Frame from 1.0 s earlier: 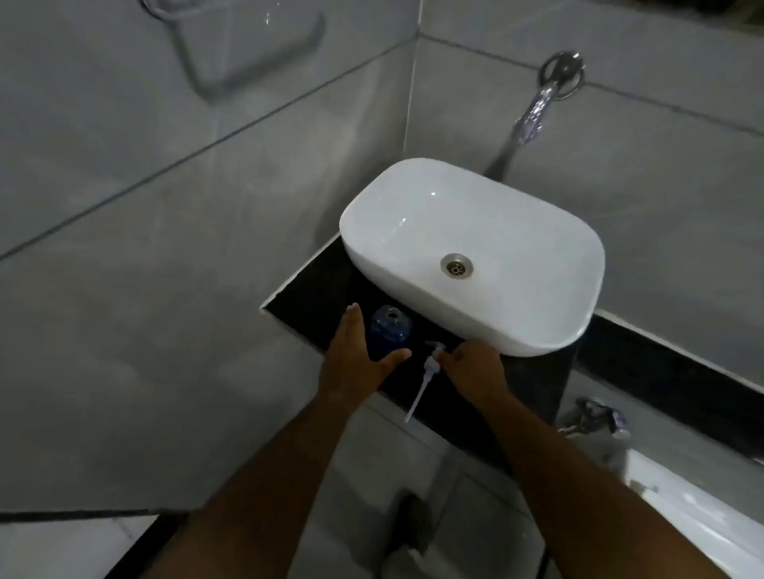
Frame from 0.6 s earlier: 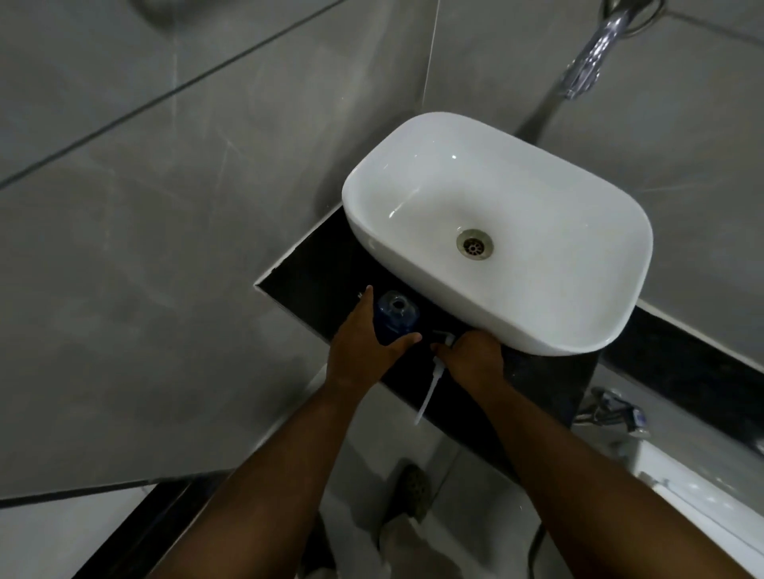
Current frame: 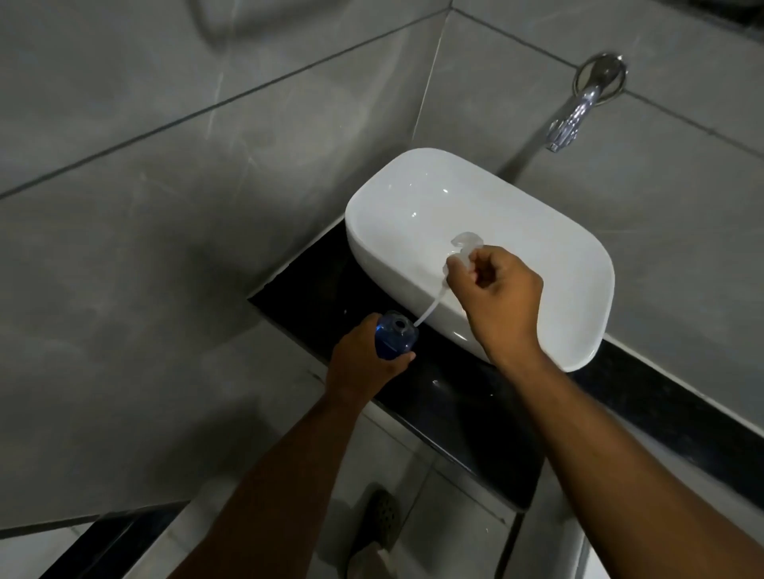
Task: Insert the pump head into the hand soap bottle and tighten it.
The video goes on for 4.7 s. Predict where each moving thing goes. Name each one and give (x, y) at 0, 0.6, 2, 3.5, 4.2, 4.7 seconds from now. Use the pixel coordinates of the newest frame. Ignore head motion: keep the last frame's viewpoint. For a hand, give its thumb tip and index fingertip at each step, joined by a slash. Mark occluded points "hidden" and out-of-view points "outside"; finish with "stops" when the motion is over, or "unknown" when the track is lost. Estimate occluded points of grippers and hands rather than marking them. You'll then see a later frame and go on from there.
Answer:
white pump head with tube: (456, 265) (407, 307) (402, 314) stops
left hand: (415, 356)/(388, 323) (413, 355)/(390, 326) (416, 352)/(374, 293) stops
right hand: (453, 260)/(466, 279) (406, 313)/(414, 317) (388, 324)/(401, 327) (395, 327)/(400, 322) (396, 327)/(405, 326) (388, 331)/(391, 317)

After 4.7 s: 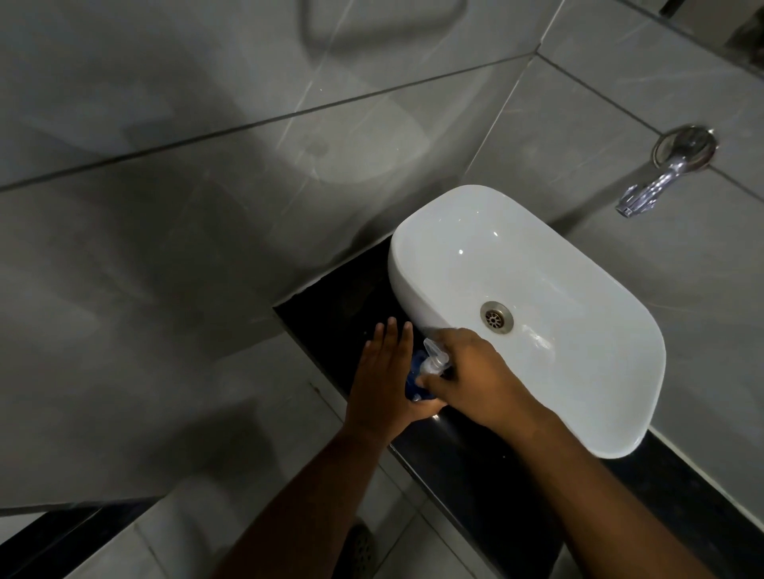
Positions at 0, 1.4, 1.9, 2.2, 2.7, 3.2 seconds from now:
left hand: (444, 402)/(405, 325) (437, 401)/(411, 333) (437, 400)/(412, 338) (442, 401)/(421, 348) (445, 404)/(412, 341) (398, 392)/(404, 357)
right hand: (420, 377)/(425, 362) (423, 370)/(433, 375) (422, 370)/(433, 380) (420, 361)/(441, 365) (447, 375)/(413, 354) (423, 418)/(446, 369)

